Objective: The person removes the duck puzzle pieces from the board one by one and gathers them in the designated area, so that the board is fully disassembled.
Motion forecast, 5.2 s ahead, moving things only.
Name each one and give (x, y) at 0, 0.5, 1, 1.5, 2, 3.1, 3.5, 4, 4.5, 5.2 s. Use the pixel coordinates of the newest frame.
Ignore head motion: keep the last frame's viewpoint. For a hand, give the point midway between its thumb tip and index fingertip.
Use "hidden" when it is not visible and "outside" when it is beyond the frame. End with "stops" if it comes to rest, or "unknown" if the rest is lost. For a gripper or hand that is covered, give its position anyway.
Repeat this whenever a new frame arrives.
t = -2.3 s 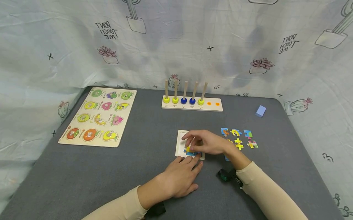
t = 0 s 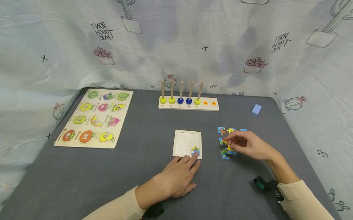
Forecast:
yellow and blue jigsaw edge piece: (231, 150) (239, 156) stops
blue and yellow jigsaw corner piece: (195, 151) (195, 151) (195, 151) (195, 151) (195, 151) (196, 151) (196, 151) (196, 149) (196, 149) (204, 147)
right hand: (227, 145) (235, 151) (235, 152) (235, 152) (222, 148) (190, 150) (189, 150) (191, 149) (190, 151) (199, 146)

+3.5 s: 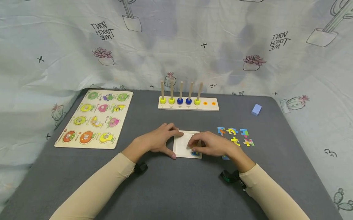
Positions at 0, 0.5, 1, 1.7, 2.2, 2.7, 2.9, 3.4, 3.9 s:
blue and yellow jigsaw corner piece: (195, 152) (195, 150) (196, 149) (203, 148) (217, 150) (234, 150) (239, 153) (253, 156) (255, 156)
right hand: (189, 151) (191, 150) (190, 152) (199, 147) (213, 148) (232, 147) (237, 149) (248, 152) (250, 155)

